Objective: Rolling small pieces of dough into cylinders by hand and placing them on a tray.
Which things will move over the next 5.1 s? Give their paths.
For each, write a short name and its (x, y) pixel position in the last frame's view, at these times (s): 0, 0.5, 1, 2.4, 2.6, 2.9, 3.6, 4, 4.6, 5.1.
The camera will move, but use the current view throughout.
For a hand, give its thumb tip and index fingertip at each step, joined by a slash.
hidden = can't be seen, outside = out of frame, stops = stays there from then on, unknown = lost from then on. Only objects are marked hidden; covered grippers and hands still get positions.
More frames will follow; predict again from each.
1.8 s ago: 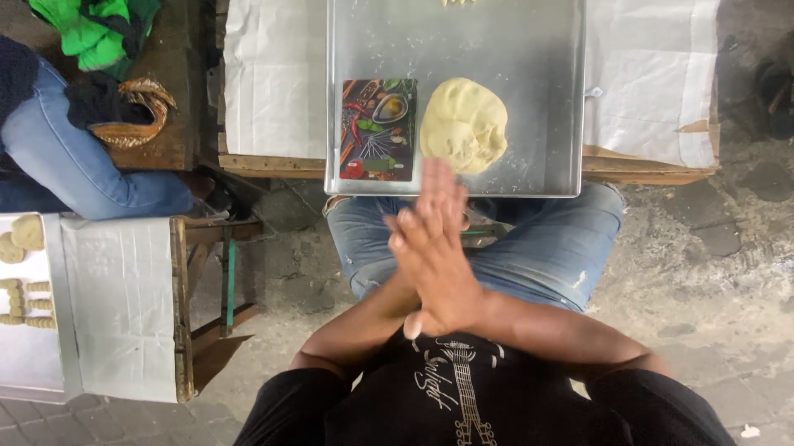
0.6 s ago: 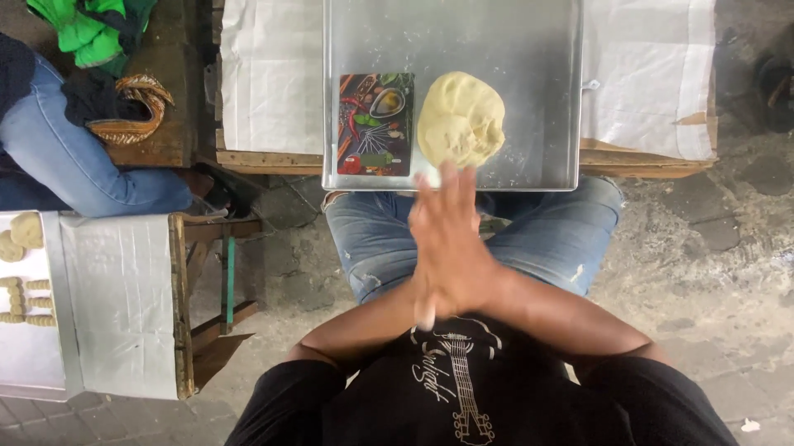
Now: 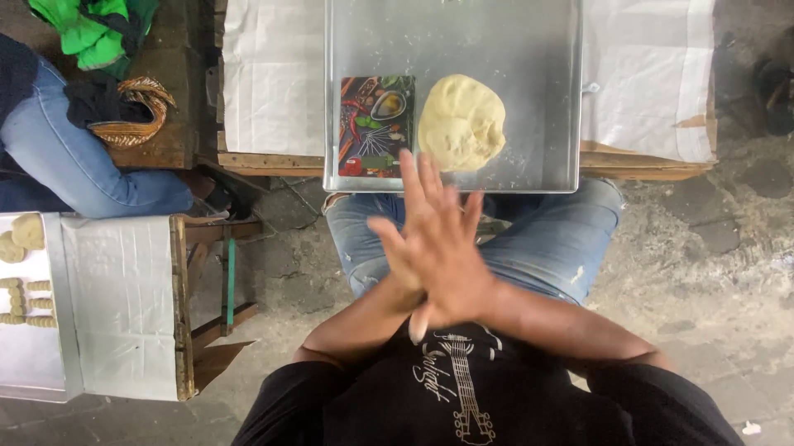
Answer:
small dough piece: hidden hidden hidden (453, 196) (465, 191) (470, 200) (462, 205) (461, 204) (459, 204) (461, 210)
left hand: (371, 231)/(407, 165) (391, 235)/(422, 188) (404, 229)/(436, 173) (389, 153)/(466, 112) (402, 165)/(455, 119) (470, 225)/(464, 182) (456, 218)/(457, 194) (455, 217)/(455, 192) (453, 214)/(453, 190) (457, 219)/(456, 193)
right hand: (402, 342)/(383, 226) (404, 320)/(387, 223) (435, 251)/(432, 154) (451, 211)/(458, 186) (467, 206)/(469, 181) (468, 211)/(472, 185) (469, 219)/(472, 191) (475, 214)/(474, 191) (477, 209)/(474, 193) (469, 218)/(474, 195)

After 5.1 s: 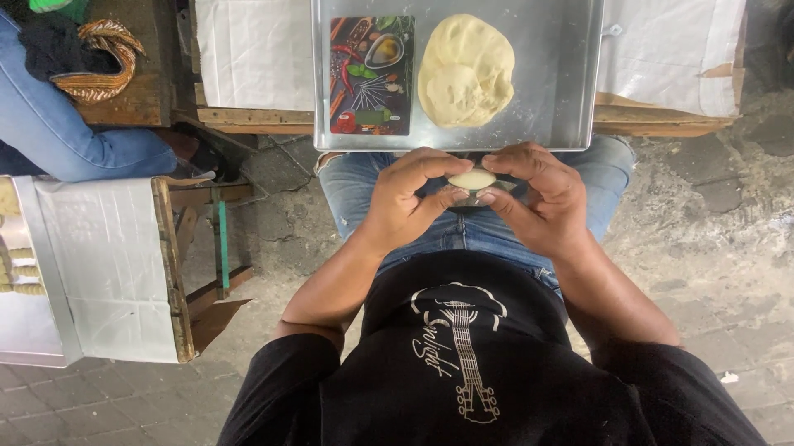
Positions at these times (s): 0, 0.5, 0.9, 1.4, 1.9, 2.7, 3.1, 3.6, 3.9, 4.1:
left hand: (467, 190)/(467, 161) (466, 191)/(466, 163) (459, 186)/(460, 170) (465, 190)/(465, 165) (469, 191)/(469, 164) (460, 189)/(463, 162) (468, 193)/(469, 161) (465, 193)/(467, 165) (463, 190)/(461, 148) (457, 184)/(455, 146)
right hand: (479, 189)/(486, 163) (478, 190)/(483, 166) (480, 187)/(485, 167) (481, 187)/(504, 160) (477, 187)/(484, 160) stops

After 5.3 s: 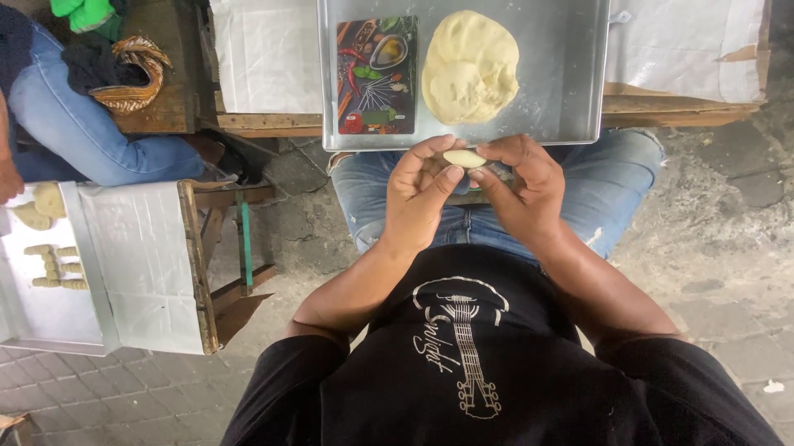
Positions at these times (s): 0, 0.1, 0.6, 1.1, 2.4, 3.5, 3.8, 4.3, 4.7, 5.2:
small dough piece: (464, 157) (465, 161) (471, 180) (451, 99) hidden hidden hidden hidden hidden hidden
left hand: (459, 171)/(450, 137) (459, 172)/(448, 139) (463, 191)/(448, 149) (439, 97)/(435, 80) outside (479, 114)/(473, 68) (465, 103)/(460, 78) (453, 100)/(444, 54) (464, 98)/(441, 52) (471, 105)/(470, 51)
right hand: (471, 171)/(484, 150) (471, 176)/(483, 155) (469, 190)/(473, 170) (494, 158)/(498, 131) (479, 195)/(474, 175) (508, 147)/(502, 134) (498, 158)/(498, 142) (480, 130)/(477, 115) (467, 98)/(467, 80) (513, 102)/(517, 93)

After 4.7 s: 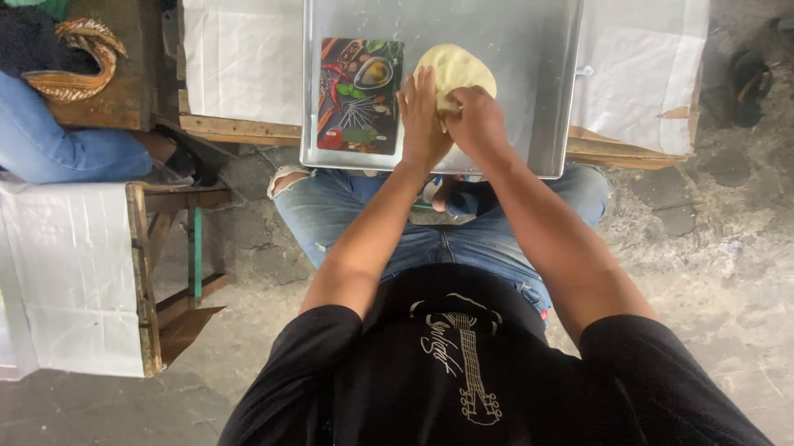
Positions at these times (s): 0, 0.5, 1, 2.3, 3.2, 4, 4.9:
small dough piece: hidden (499, 123) (463, 113) (365, 126) (467, 166) (468, 170) (482, 184)
left hand: (446, 117)/(429, 70) (451, 124)/(455, 72) (464, 119)/(462, 73) (361, 106)/(345, 95) (452, 170)/(458, 155) (467, 176)/(470, 165) (476, 182)/(467, 160)
right hand: (451, 118)/(453, 101) (496, 127)/(500, 119) (469, 124)/(464, 106) (498, 173)/(470, 163) (475, 177)/(490, 136) (469, 187)/(479, 161) (475, 193)/(473, 175)

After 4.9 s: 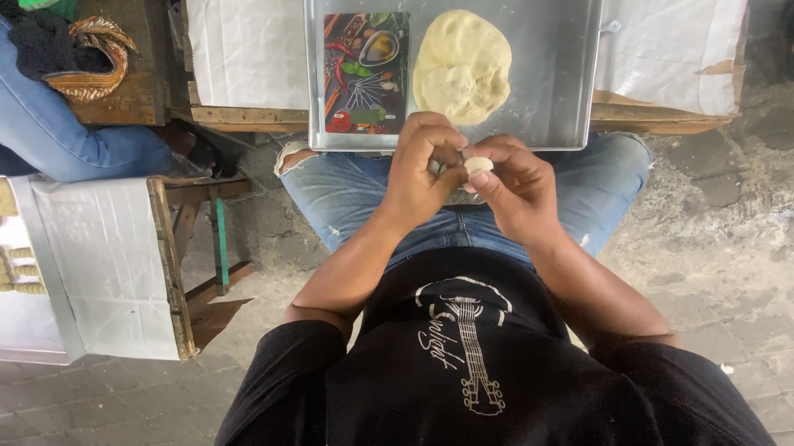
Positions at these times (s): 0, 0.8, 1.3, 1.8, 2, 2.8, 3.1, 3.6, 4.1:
small dough piece: (478, 165) hidden hidden (466, 177) (465, 177) (460, 179) (459, 180) (471, 180) hidden
left hand: (473, 163)/(460, 140) (398, 148)/(446, 85) (398, 155)/(468, 99) (424, 109)/(505, 92) (406, 141)/(476, 79) (394, 127)/(465, 83) (436, 115)/(509, 103) (419, 114)/(505, 85) (409, 240)/(422, 122)
right hand: (471, 174)/(469, 155) (436, 291)/(412, 176) (415, 206)/(426, 135) (502, 152)/(515, 62) (427, 186)/(448, 67) (407, 278)/(391, 188) (608, 178)/(561, 52) (579, 198)/(523, 71) (439, 159)/(494, 77)

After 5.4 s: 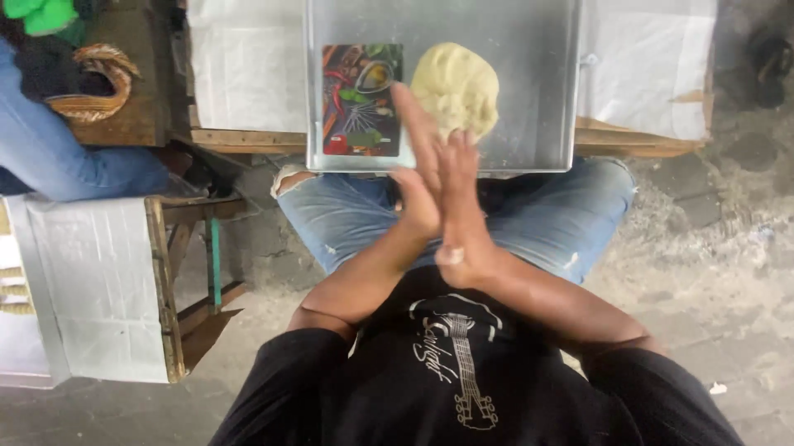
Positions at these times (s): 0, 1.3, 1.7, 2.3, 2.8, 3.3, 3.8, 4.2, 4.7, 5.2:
small dough piece: hidden (453, 182) (448, 181) (458, 173) (436, 186) (443, 181) (451, 176) (448, 177) (445, 178) (452, 172)
left hand: (396, 180)/(420, 162) (393, 123)/(487, 77) (394, 117)/(483, 76) (409, 122)/(485, 82) (389, 119)/(474, 86) (400, 127)/(488, 95) (400, 118)/(482, 100) (406, 123)/(491, 109) (408, 116)/(493, 102) (408, 115)/(485, 109)
right hand: (445, 251)/(444, 149) (454, 210)/(472, 173) (450, 237)/(458, 181) (446, 240)/(439, 171) (451, 244)/(450, 158) (436, 251)/(430, 164) (480, 209)/(497, 112) (438, 252)/(423, 159) (430, 255)/(423, 170) (443, 226)/(442, 146)

